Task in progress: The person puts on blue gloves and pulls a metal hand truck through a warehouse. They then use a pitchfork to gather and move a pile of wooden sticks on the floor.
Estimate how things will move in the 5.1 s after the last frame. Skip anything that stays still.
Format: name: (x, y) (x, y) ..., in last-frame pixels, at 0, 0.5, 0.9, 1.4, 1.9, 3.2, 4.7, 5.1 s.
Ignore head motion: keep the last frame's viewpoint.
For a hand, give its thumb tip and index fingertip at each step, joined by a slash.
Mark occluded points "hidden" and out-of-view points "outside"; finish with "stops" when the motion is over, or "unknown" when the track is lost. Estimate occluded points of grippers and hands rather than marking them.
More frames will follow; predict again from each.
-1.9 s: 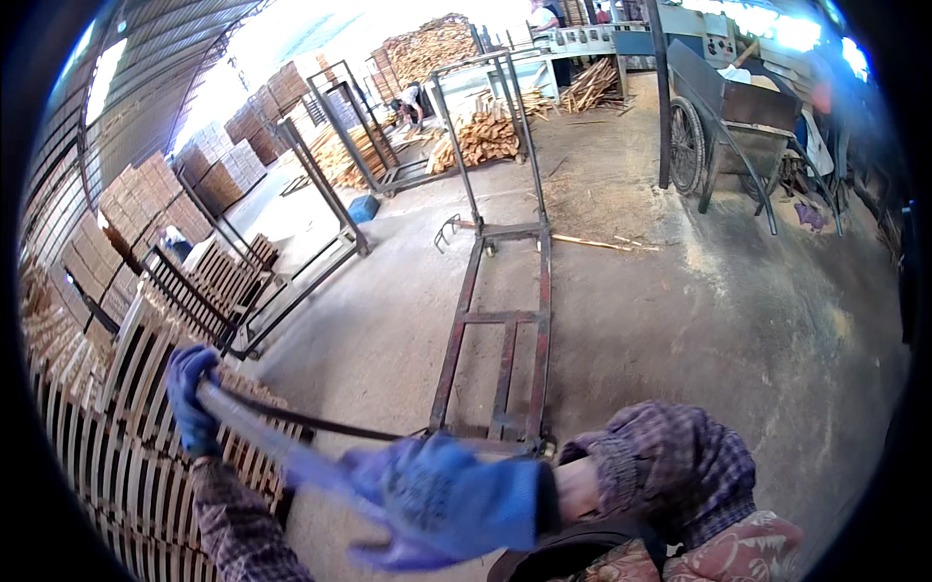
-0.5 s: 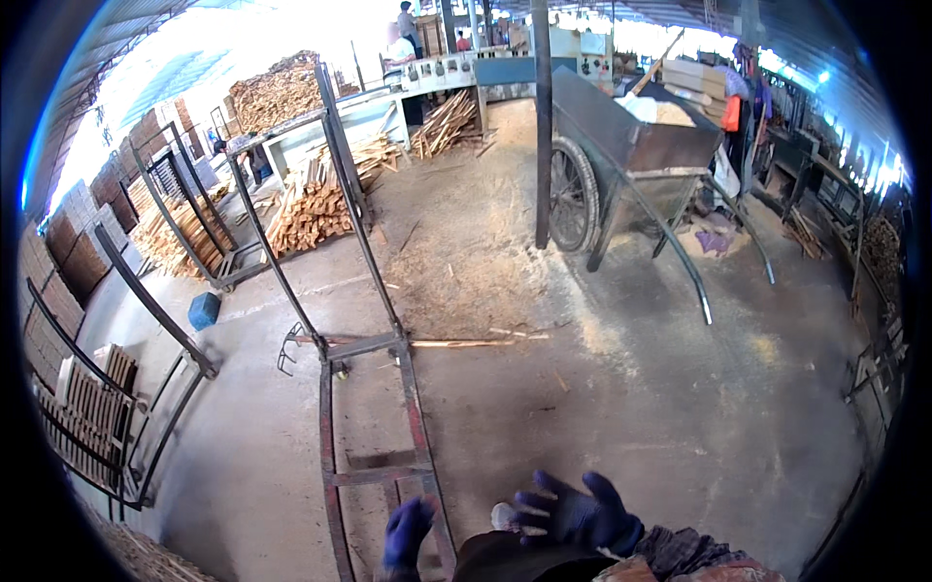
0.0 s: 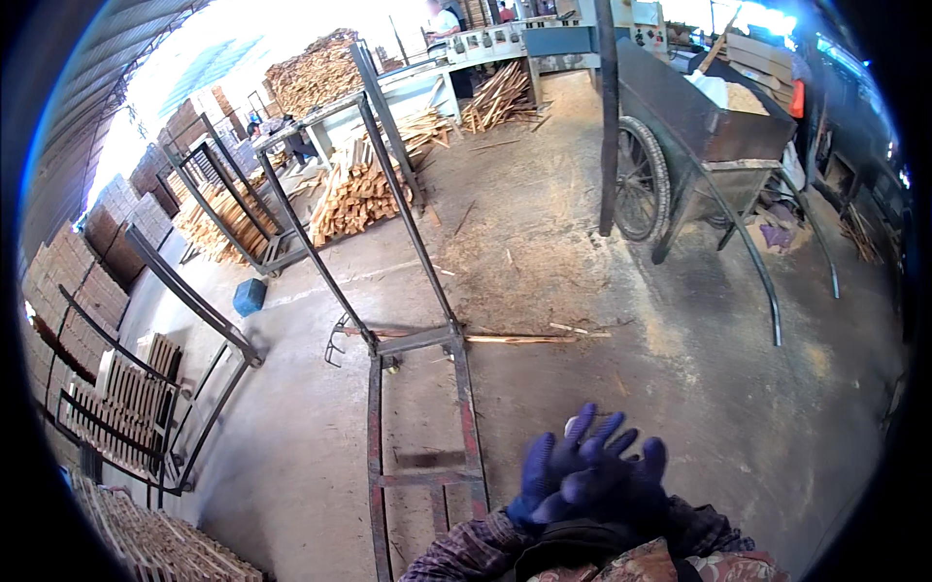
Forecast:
metal frame cart with upright handles: (427, 479) (427, 479) (427, 479) (427, 479) (423, 261) (416, 247) (394, 454) (378, 467)
wooden-handled pitchfork rake: (469, 338) (469, 338) (469, 338) (469, 338) (469, 338) (452, 292) (549, 321) (603, 370)
left hand: (584, 435)/(618, 414) (523, 265)/(557, 253) (503, 235)/(524, 221) (365, 185)/(354, 180) (374, 152)/(365, 152) (364, 151)/(353, 153) outside outside
right hand: (637, 438)/(569, 446) (556, 257)/(524, 267) (521, 214)/(502, 223) (623, 339)/(616, 357) (594, 305)/(588, 314) (507, 214)/(512, 216) (541, 335)/(550, 345) (614, 420)/(615, 423)

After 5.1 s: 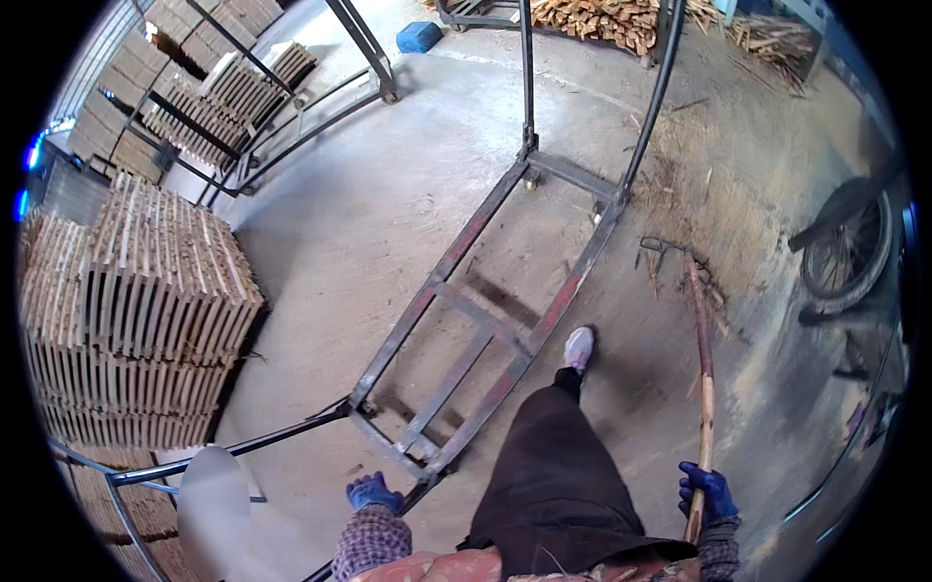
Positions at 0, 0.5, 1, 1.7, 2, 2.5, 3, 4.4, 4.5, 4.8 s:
metal frame cart with upright handles: (484, 317) (472, 338) (454, 333) (445, 363) (446, 392) (449, 427) (421, 577) outside outside outside
wooden-handled pitchfork rake: (708, 390) (599, 548) (479, 564) outside outside outside outside outside stops
left hand: (400, 497)/(376, 478) (382, 547)/(365, 533) (369, 540)/(365, 531) (381, 540)/(383, 537) (375, 549)/(378, 548) (369, 557)/(357, 545) outside unknown
right hand: (695, 471)/(688, 466) outside outside outside outside outside outside outside stops

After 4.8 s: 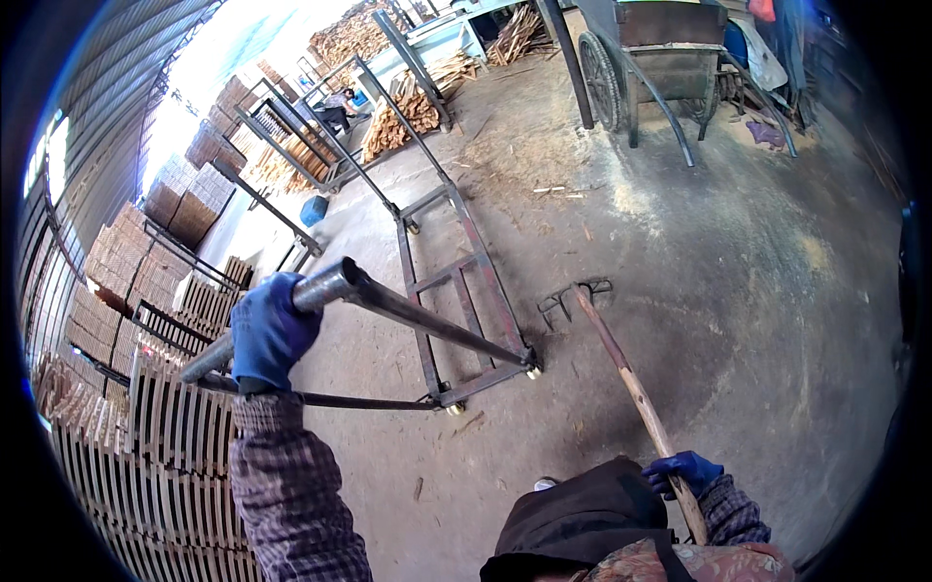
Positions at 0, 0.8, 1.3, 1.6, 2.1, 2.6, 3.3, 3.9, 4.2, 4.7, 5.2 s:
metal frame cart with upright handles: (446, 271) (379, 224) (375, 218) (380, 223) (375, 276) (350, 348) (344, 390) (367, 387) (400, 370) (419, 356) (412, 318)
wooden-handled pitchfork rake: (633, 386) (515, 371) (501, 363) (511, 358) (527, 401) (505, 439) (490, 502) (498, 502) (562, 495) (607, 459) (603, 426)
left hand: (315, 295)/(304, 288) (283, 197)/(282, 192) (268, 207)/(267, 203) (265, 207)/(264, 202) (241, 298)/(237, 294) (239, 392)/(234, 384) (190, 455)/(179, 446) (204, 450)/(194, 444) (194, 439)/(183, 431) (237, 440)/(225, 428) (224, 427)/(221, 419)
right hand: (655, 466)/(649, 476) (495, 465)/(485, 465) (476, 444)/(468, 448) (486, 438)/(480, 442) (509, 482)/(508, 481) (494, 523)/(498, 519) outside outside outside outside (611, 519)/(606, 521)

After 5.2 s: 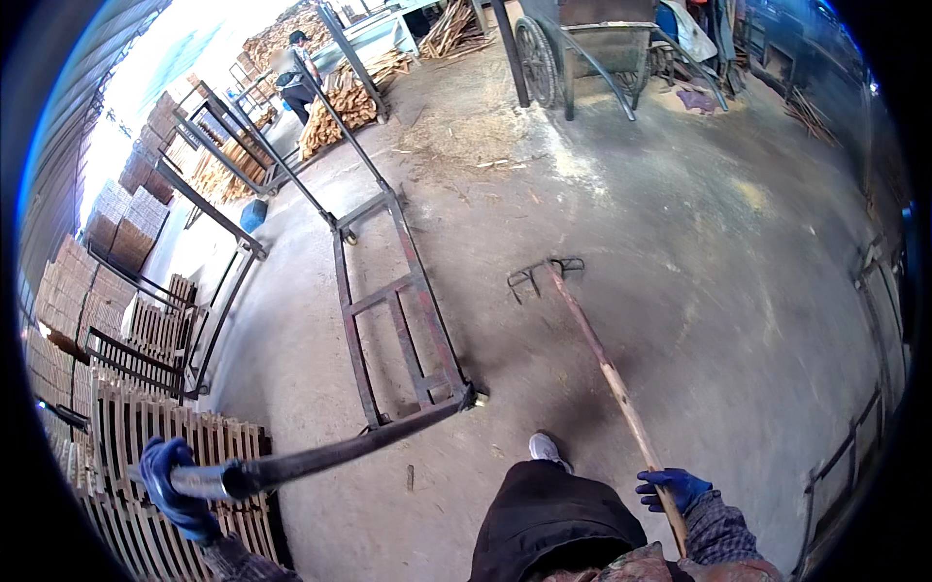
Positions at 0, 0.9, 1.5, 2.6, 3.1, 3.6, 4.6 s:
wooden-handled pitchfork rake: (615, 381) (621, 290) (594, 222) (466, 53) (423, 17) (415, 96) (396, 53)
left hand: (181, 459)/(174, 449) (306, 512)/(300, 512) (447, 398)/(448, 401) outside outside (362, 33)/(363, 31) (339, 40)/(341, 35)
right hand: (650, 475)/(642, 480) (646, 316)/(644, 330) (612, 238)/(616, 254) (500, 119)/(512, 114) (458, 109)/(449, 119) (486, 148)/(483, 144) (429, 77)/(428, 74)

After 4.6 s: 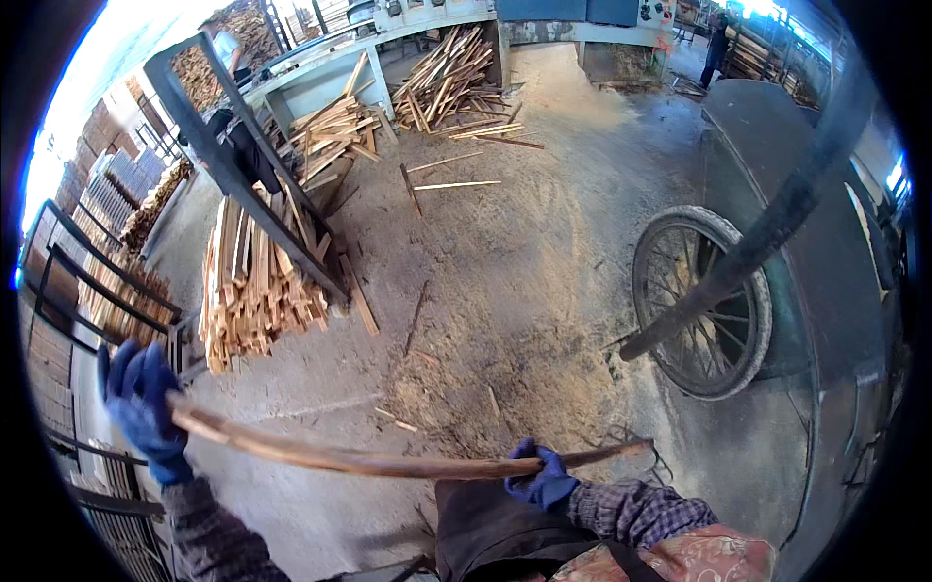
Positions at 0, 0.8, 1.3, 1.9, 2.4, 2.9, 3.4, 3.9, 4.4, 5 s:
wooden-handled pitchfork rake: (466, 469) (429, 212) (458, 135) (425, 107) (427, 58) (436, 53) (431, 48) (434, 49) (441, 48) (449, 63)
pile of thin dark wooden sticks: (449, 81) (449, 81) (449, 81) (449, 81) (449, 81) (435, 78) (431, 66) (433, 71) stops
left hand: (161, 376)/(154, 349) (220, 215)/(215, 204) (347, 187)/(339, 190) (411, 193)/(410, 204) (446, 87)/(443, 94) (455, 65)/(457, 72) (449, 61)/(451, 67) (450, 66)/(450, 74) (461, 71)/(462, 79) (452, 81)/(454, 86)
right hand: (534, 447)/(532, 442) (455, 234)/(448, 231) (442, 144)/(441, 147) (408, 90)/(408, 94) (416, 55)/(419, 56) (432, 56)/(432, 60) (431, 55)/(432, 58) (431, 57)/(431, 59) (439, 55)/(440, 56) (443, 67)/(444, 71)

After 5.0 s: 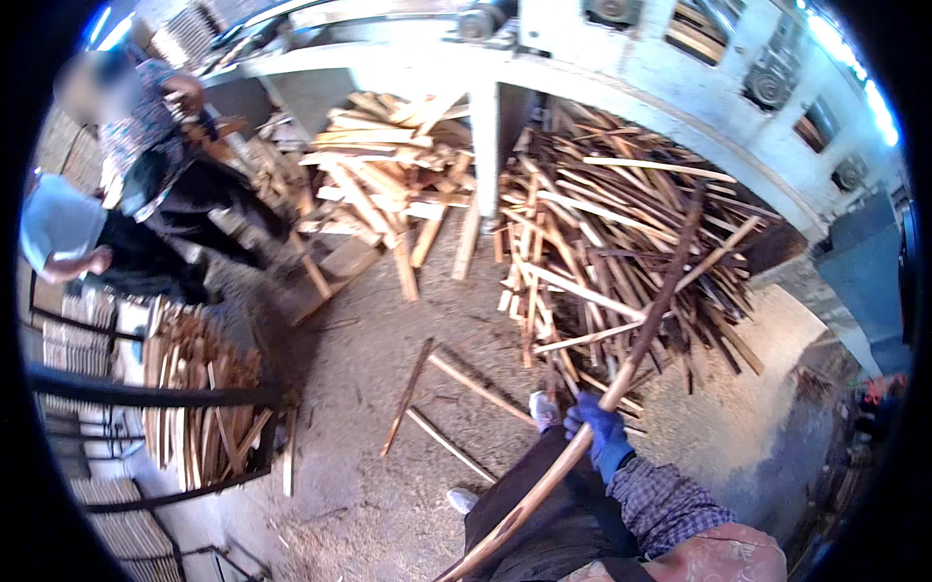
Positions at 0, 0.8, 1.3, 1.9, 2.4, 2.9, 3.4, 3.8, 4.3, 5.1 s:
wooden-handled pitchfork rake: (612, 396) (544, 493) (603, 325) (659, 247) (684, 320) (659, 331) (627, 341) (539, 489) (568, 404) (538, 492)
pile of thin dark wooden sticks: (619, 247) (621, 265) (603, 238) (605, 245) (628, 265) (625, 268) (614, 264) (586, 317) (598, 274) (572, 326)
left hand: outside outside (458, 551)/(448, 549) (652, 379)/(662, 378) (633, 523)/(648, 508) (594, 537)/(611, 524) (582, 532)/(597, 534) outside outside outside
right hand: (588, 396)/(585, 393) (526, 485)/(517, 481) (589, 308)/(585, 316) (634, 264)/(631, 268) (641, 344)/(640, 358) (617, 352)/(612, 369) (609, 322)/(601, 318) (520, 461)/(520, 471) (557, 373)/(560, 373) (539, 444)/(540, 451)

